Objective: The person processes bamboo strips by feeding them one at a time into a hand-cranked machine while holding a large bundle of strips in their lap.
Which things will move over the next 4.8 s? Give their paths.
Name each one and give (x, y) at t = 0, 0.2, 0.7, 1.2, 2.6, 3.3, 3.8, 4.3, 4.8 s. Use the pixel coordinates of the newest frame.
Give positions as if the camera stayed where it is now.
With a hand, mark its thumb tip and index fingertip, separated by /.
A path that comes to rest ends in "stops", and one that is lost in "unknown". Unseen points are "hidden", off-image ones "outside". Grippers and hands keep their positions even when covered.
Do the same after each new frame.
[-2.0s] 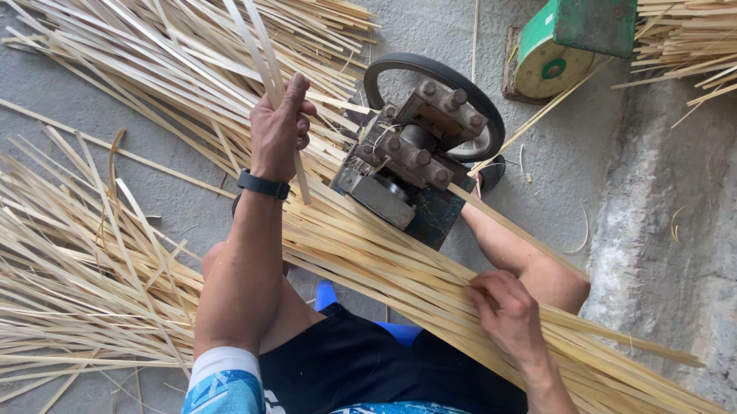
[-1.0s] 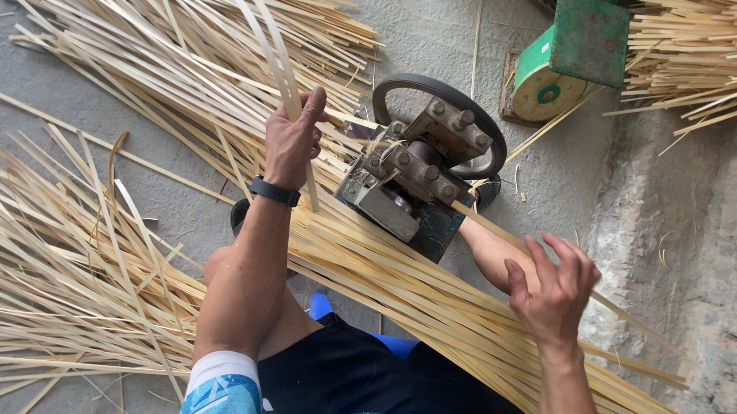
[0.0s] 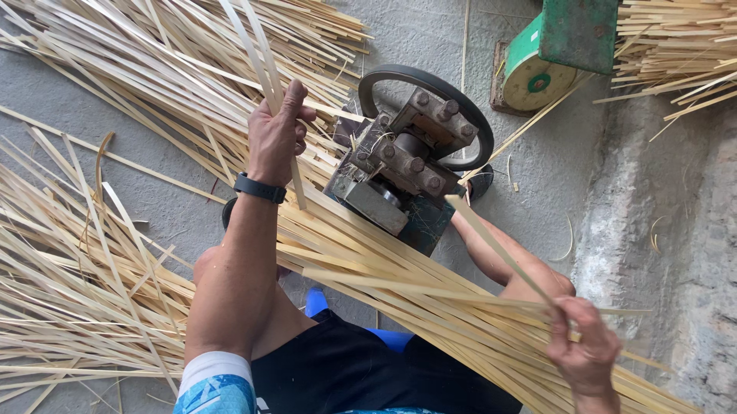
bunch of pale bamboo strips: (274, 94) (275, 94) (276, 95) (277, 95) (293, 96) (276, 94) (278, 102) (277, 100) (279, 94)
thin bamboo strip: (547, 299) (601, 285) (571, 282) (511, 237) hidden hidden hidden hidden hidden
thin bamboo strip: (472, 297) (474, 302) (479, 300) (471, 290) (533, 264) hidden hidden hidden hidden
thin bamboo strip: hidden hidden hidden hidden (524, 241) (580, 282) (530, 266) (530, 266) hidden
left hand: (296, 85)/(304, 99) (295, 85)/(306, 97) (300, 86)/(305, 101) (298, 86)/(310, 97) (312, 92)/(326, 104) (293, 85)/(307, 98) (296, 89)/(310, 102) (297, 87)/(308, 105) (297, 83)/(311, 97)
right hand: (552, 307)/(559, 302) (612, 301)/(620, 293) (510, 274)/(516, 253) (476, 296)/(475, 287) (528, 279)/(542, 264) (529, 258)/(536, 261) (435, 295)/(447, 274) (478, 302)/(483, 288) (576, 308)/(582, 297)

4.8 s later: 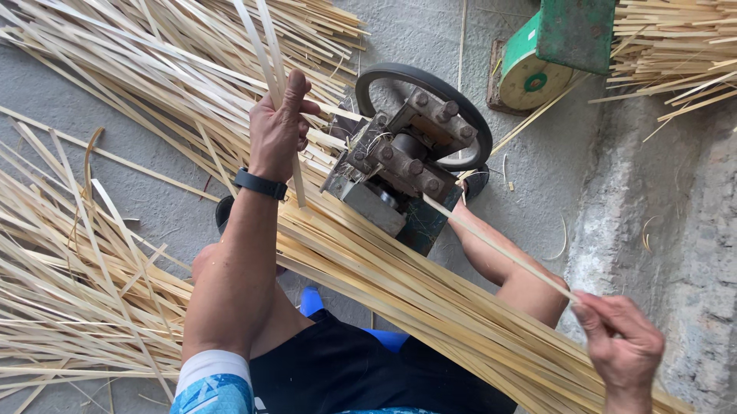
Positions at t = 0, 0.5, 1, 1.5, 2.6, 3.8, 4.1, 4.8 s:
thin bamboo strip: (553, 284) (579, 288) (489, 232) hidden hidden hidden hidden hidden
thin bamboo strip: hidden hidden hidden (515, 303) (520, 250) hidden hidden hidden
thin bamboo strip: hidden hidden hidden hidden hidden (587, 290) (576, 297) (459, 209)
thin bamboo strip: hidden hidden hidden hidden hidden (533, 313) (541, 333) (565, 301)
left hand: (296, 79)/(309, 93) (295, 80)/(307, 95) (301, 83)/(312, 107) (301, 84)/(313, 108) (305, 85)/(319, 103) stops
right hand: (573, 306)/(579, 295) (544, 271)/(554, 260) (487, 277)/(506, 254) (510, 303)/(513, 294) (465, 286)/(467, 279) (614, 303)/(623, 308) (552, 286)/(558, 273) (575, 282)/(577, 299)

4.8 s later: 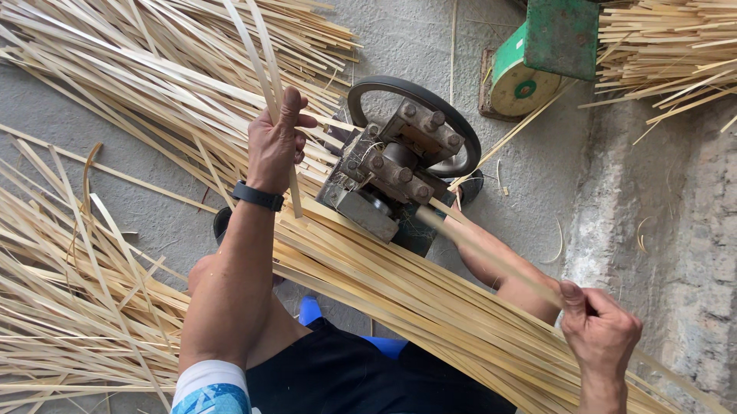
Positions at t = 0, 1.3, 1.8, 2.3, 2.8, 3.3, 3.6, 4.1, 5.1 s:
bunch of pale bamboo strips: (275, 103) (271, 102) (267, 102) (274, 107) (283, 98) (256, 93) (194, 91) (199, 89) (262, 107)
thin bamboo strip: (558, 301) (452, 191) hidden hidden hidden hidden hidden hidden hidden
thin bamboo strip: hidden (542, 298) (574, 292) (567, 289) (523, 256) hidden hidden hidden hidden
thin bamboo strip: hidden hidden hidden hidden hidden hidden (558, 298) (582, 287) (481, 226)
left hand: (292, 95)/(306, 108) (289, 92)/(303, 104) (288, 90)/(296, 113) (294, 97)/(304, 112) (267, 90)/(314, 94) (242, 82)/(284, 105) (205, 80)/(225, 86) (213, 80)/(239, 82) (289, 95)/(293, 110)
right hand: (567, 282)/(570, 299) (529, 303)/(534, 289) (584, 297)/(593, 299) (523, 272)/(532, 260) (474, 296)/(479, 280) (495, 311)/(503, 307) (581, 316)/(581, 313) (614, 302)/(625, 308) (548, 293)/(558, 287)

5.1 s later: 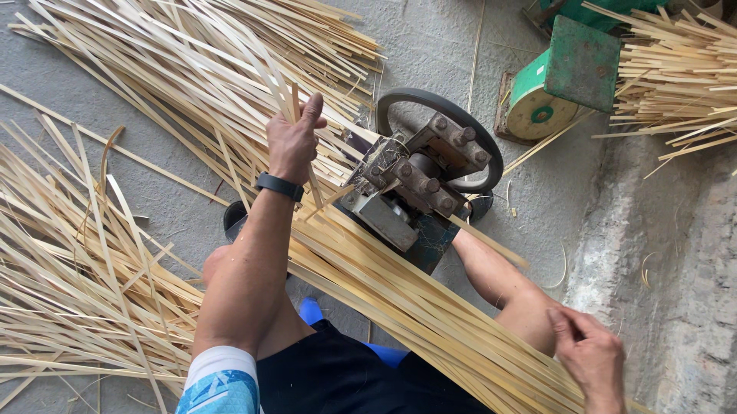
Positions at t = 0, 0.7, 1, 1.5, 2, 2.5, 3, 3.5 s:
bunch of pale bamboo strips: (288, 106) (308, 109) (306, 90) (219, 89) (252, 82) (287, 93) (293, 93) (296, 94)
thin bamboo strip: hidden hidden hidden hidden (552, 310) (559, 309) (509, 275) hidden
thin bamboo strip: hidden hidden hidden hidden (497, 336) (513, 346) (520, 348) (489, 334)
left hand: (316, 96)/(318, 111) (345, 110)/(339, 120) (341, 95)/(335, 101) (244, 89)/(251, 100) (272, 80)/(282, 89) (314, 90)/(317, 107) (309, 87)/(322, 104) (311, 87)/(325, 104)
right hand: (551, 312)/(560, 307) (484, 334)/(493, 323) (484, 338)/(494, 328) (483, 334)/(491, 322) (592, 353)/(595, 342) (562, 318)/(565, 309) (544, 307)/(554, 301) (475, 334)/(480, 324)

